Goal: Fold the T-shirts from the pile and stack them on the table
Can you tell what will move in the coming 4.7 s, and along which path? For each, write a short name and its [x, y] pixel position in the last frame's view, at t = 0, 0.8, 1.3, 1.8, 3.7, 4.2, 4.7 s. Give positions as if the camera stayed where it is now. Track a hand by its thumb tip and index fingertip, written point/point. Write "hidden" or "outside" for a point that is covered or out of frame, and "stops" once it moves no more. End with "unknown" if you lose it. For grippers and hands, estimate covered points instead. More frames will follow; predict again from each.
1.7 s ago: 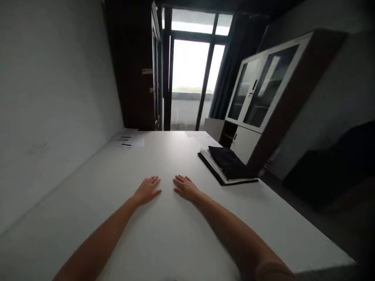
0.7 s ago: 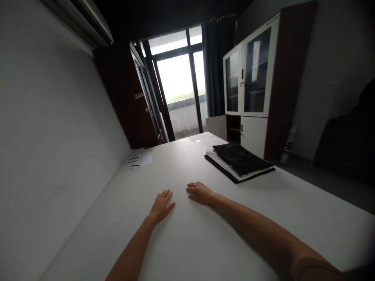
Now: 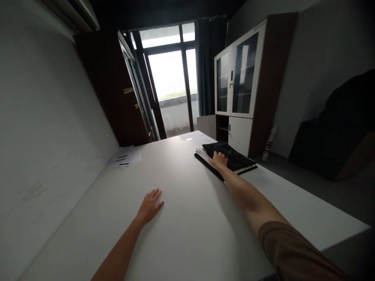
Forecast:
plain black T-shirt: [231, 156] [168, 193] [140, 210] [78, 215] [94, 245] hidden hidden
black T-shirt with yellow and white print: hidden [230, 160] [230, 160] [231, 160] [81, 207] [82, 205] [83, 204]
white T-shirt: hidden hidden hidden hidden [228, 159] [226, 158] [198, 157]
right hand: [210, 158]/[215, 154] [176, 190]/[173, 187] [206, 161]/[206, 160] [212, 155]/[213, 154] [208, 160]/[210, 157] [211, 156]/[213, 155] [179, 167]/[177, 168]

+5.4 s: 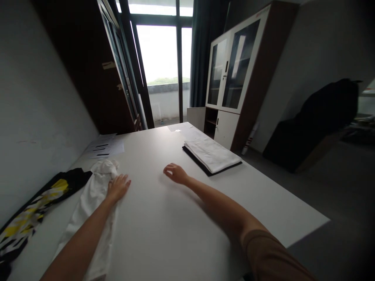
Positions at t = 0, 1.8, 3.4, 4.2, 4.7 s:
white T-shirt: [91, 215] [25, 244] stops
white T-shirt: [212, 155] [123, 207] [83, 253] stops
plain black T-shirt: [208, 172] [208, 172] [131, 181] [148, 190] [156, 192]
right hand: [165, 172]/[164, 174] [145, 212]/[144, 214] [140, 193]/[136, 195] [167, 166]/[169, 173] [156, 226]/[154, 215]

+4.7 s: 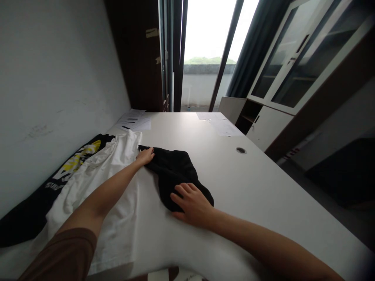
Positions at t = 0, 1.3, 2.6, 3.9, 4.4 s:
plain black T-shirt: [178, 176] [168, 192] [170, 207] [143, 220] [122, 211]
left hand: [154, 155]/[153, 153] [152, 135]/[153, 136] [147, 160]/[151, 152] [167, 163]/[168, 160] [142, 161]/[145, 156]
right hand: [176, 207]/[175, 196] [234, 280]/[220, 267] [169, 192]/[165, 184] [137, 190]/[137, 179] [116, 226]/[115, 214]

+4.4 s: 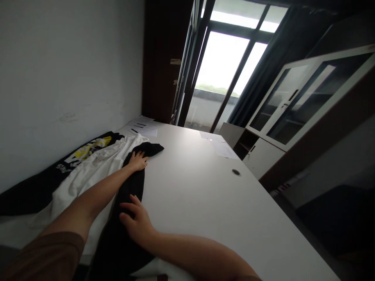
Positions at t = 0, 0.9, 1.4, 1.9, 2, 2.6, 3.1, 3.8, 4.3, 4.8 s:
plain black T-shirt: [127, 201] [107, 178] [89, 184] [83, 178] [86, 169] [85, 172] [75, 186] stops
left hand: [145, 162]/[149, 158] [134, 154]/[135, 149] [131, 169]/[131, 163] [114, 157]/[115, 156] [125, 158]/[126, 157] [132, 149]/[133, 148] [148, 165]/[146, 170] [163, 182]/[162, 185] [164, 183]/[168, 171] [166, 187]/[169, 172]
right hand: [120, 213]/[120, 202] [66, 259]/[64, 238] [161, 192]/[156, 185] [195, 173]/[194, 169] [193, 173]/[192, 169] [193, 175]/[191, 171] [187, 176]/[187, 180] [180, 187]/[179, 185] [178, 192]/[180, 176] [178, 192]/[180, 176]

